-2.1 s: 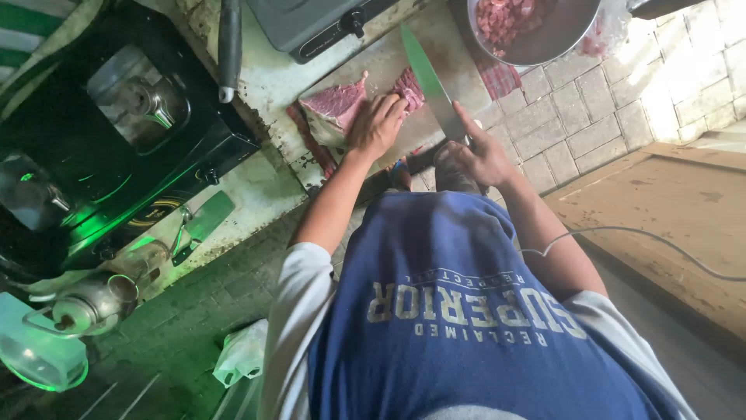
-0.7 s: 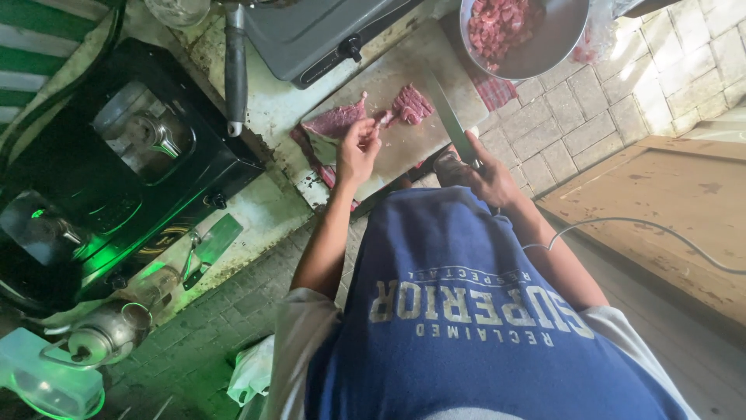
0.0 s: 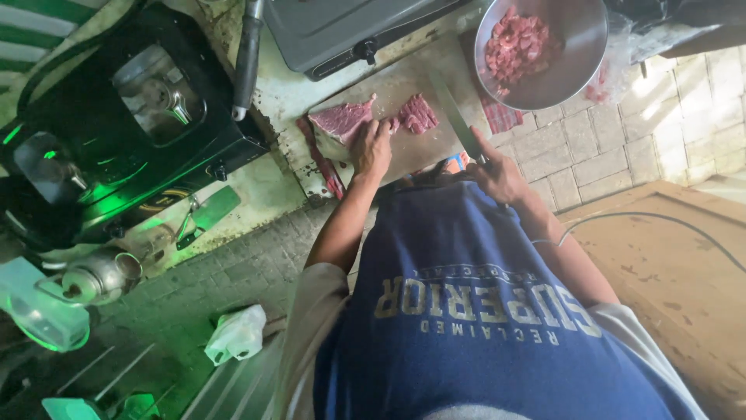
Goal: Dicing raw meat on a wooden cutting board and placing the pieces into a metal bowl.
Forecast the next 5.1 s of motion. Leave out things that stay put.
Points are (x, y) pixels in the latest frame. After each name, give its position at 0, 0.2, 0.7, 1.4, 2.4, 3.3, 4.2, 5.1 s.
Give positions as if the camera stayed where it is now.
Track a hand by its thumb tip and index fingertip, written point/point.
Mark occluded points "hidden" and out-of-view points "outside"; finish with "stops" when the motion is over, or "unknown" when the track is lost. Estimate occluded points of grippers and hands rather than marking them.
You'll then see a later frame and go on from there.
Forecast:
kitchen knife: (455, 117) (452, 116) (456, 118) (475, 118) (462, 117) (462, 123) (459, 116) (469, 114)
bunch of sliced raw meat strips: (417, 114) (417, 114) (417, 114) (418, 118) (418, 114) (422, 120) (417, 120) (433, 129)
left hand: (388, 132)/(389, 125) (396, 132)/(394, 133) (371, 139)/(369, 132) (409, 152)/(411, 120) (406, 131)/(401, 118) (424, 128)/(421, 116) (429, 119)/(413, 117) (440, 138)/(439, 118)
right hand: (469, 169)/(471, 127) (476, 165)/(471, 124) (489, 155)/(473, 119) (508, 158)/(493, 118) (468, 172)/(478, 133) (468, 177)/(477, 142) (479, 160)/(474, 124) (500, 158)/(490, 126)

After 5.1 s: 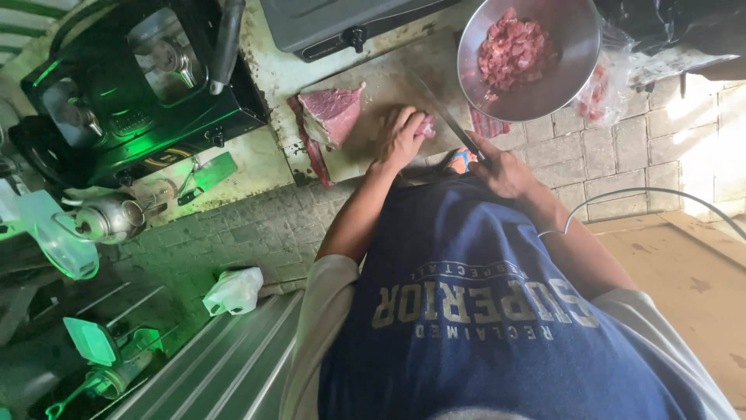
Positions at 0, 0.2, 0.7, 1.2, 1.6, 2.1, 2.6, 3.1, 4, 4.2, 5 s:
kitchen knife: (446, 114) (451, 121) (439, 131) (453, 124) (436, 133) (437, 137) (427, 128) (421, 115) (421, 140) (421, 138) (403, 104)
left hand: (424, 134)/(424, 114) (431, 137)/(422, 108) (425, 150)/(414, 114) (439, 138)/(432, 117) (431, 134)/(431, 125) (430, 131)/(431, 122) (431, 132)/(432, 124) (428, 131)/(430, 125) (415, 142)/(415, 130) (419, 134)/(416, 124) (415, 128)/(413, 123)
right hand: (471, 164)/(467, 130) (478, 174)/(474, 138) (464, 179)/(457, 145) (475, 175)/(474, 142) (459, 183)/(455, 154) (457, 187)/(452, 157) (451, 182)/(440, 142) (443, 161)/(435, 129) (450, 192)/(439, 160) (449, 191)/(439, 156) (431, 153)/(419, 115)

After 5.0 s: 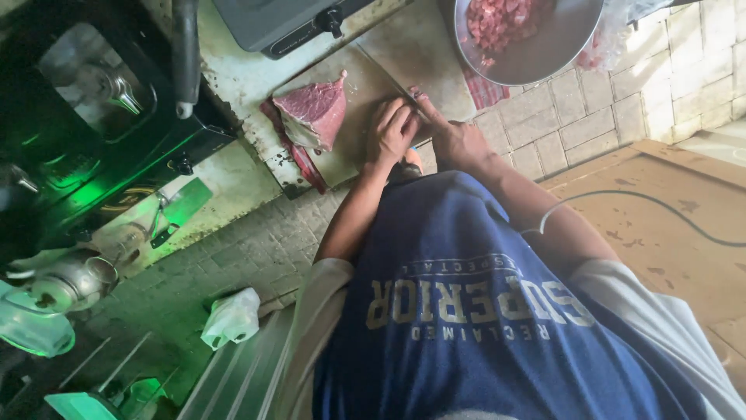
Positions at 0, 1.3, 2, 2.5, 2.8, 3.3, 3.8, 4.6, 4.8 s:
kitchen knife: (399, 87) (411, 119) (393, 91) (418, 100) (406, 102) (403, 107) (402, 109) (392, 89) (400, 103)
bunch of sliced raw meat strips: (410, 103) (407, 109) (407, 110) (405, 112) (403, 113) stops
left hand: (416, 111)/(413, 107) (409, 120)/(403, 109) (412, 123)/(406, 119) (409, 116)/(405, 114) (405, 118)/(401, 106) (400, 117)/(399, 114) (399, 111)/(397, 109) (406, 118)/(404, 117) (400, 110)/(399, 106)
right hand: (438, 136)/(419, 97) (457, 165)/(434, 129) (431, 138)/(413, 101) (442, 147)/(428, 101) (442, 156)/(428, 118) (442, 161)/(426, 126) (441, 163)/(424, 127) (426, 137)/(412, 111) (448, 153)/(425, 121)

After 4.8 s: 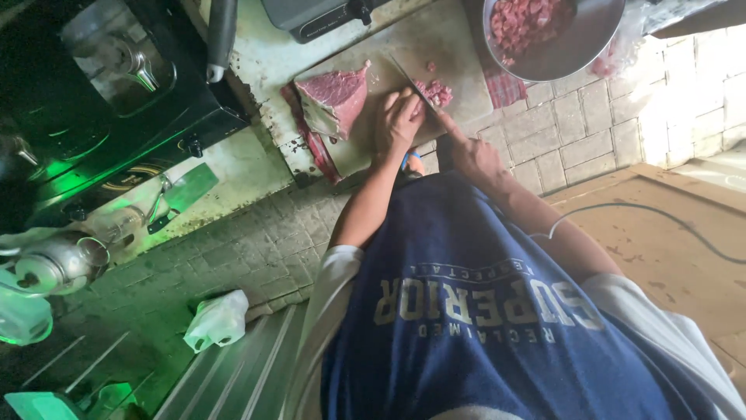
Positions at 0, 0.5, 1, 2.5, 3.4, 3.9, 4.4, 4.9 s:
kitchen knife: (421, 96) (440, 101) (426, 107) (440, 89) (456, 103) (442, 105) (440, 103) (430, 97)
left hand: (420, 103)/(419, 98) (428, 113)/(422, 96) (419, 116)/(416, 111) (422, 110)/(416, 115) (420, 101)/(424, 97) (427, 104)/(428, 91) (427, 102)/(422, 91) (425, 98)/(422, 92)
right hand: (464, 148)/(444, 114) (469, 153)/(458, 116) (464, 167)/(450, 131) (459, 140)/(451, 104) (466, 155)/(469, 112) (465, 160)/(458, 119) (460, 160)/(454, 113) (460, 159)/(450, 117)

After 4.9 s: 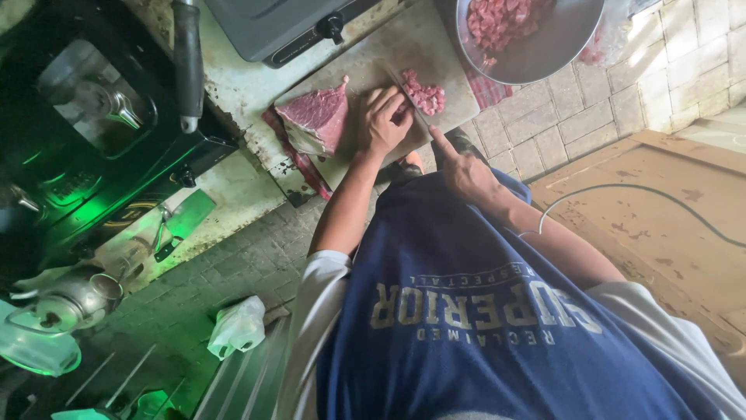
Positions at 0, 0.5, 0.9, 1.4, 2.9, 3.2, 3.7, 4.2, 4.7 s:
kitchen knife: (414, 107) (409, 95) (433, 110) (423, 122) (407, 126) (409, 126) (393, 104) (412, 118) (410, 128)
bunch of sliced raw meat strips: (403, 107) (405, 107) (411, 115) (408, 118) (397, 121) (398, 120) (394, 114) (395, 119) (392, 122)
left hand: (408, 109)/(405, 103) (406, 102)/(410, 102) (414, 120)/(408, 107) (409, 117)/(410, 116) (397, 124)/(397, 123) (399, 122)/(401, 121) (391, 114)/(393, 119) (393, 131)/(394, 132) (386, 131)/(385, 118)
right hand: (450, 166)/(436, 126) (437, 147)/(426, 107) (455, 156)/(445, 119) (457, 172)/(445, 141) (443, 171)/(426, 137) (450, 175)/(434, 141) (430, 152)/(412, 119) (447, 166)/(434, 128) (455, 177)/(438, 142)

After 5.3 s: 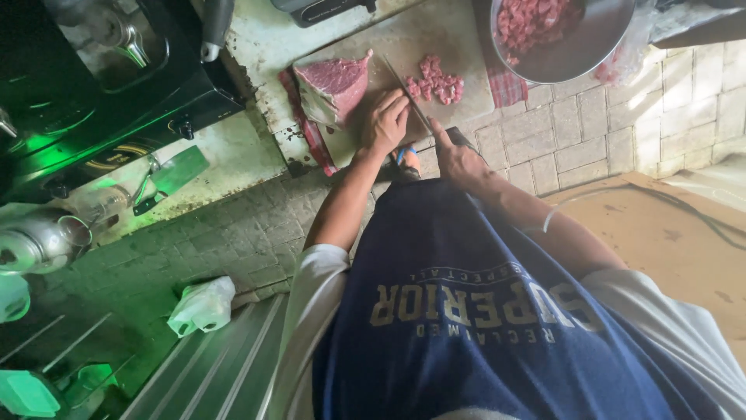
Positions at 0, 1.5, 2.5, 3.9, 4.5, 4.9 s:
kitchen knife: (415, 105) (418, 88) (423, 101) (418, 105) (425, 101) (425, 113)
bunch of sliced raw meat strips: (409, 96) (399, 115) (411, 97) stops
right hand: (442, 156)/(432, 112) (442, 140)/(430, 101) (460, 164)/(448, 125) (454, 164)/(439, 123) (452, 154)/(436, 112) (451, 170)/(438, 127)

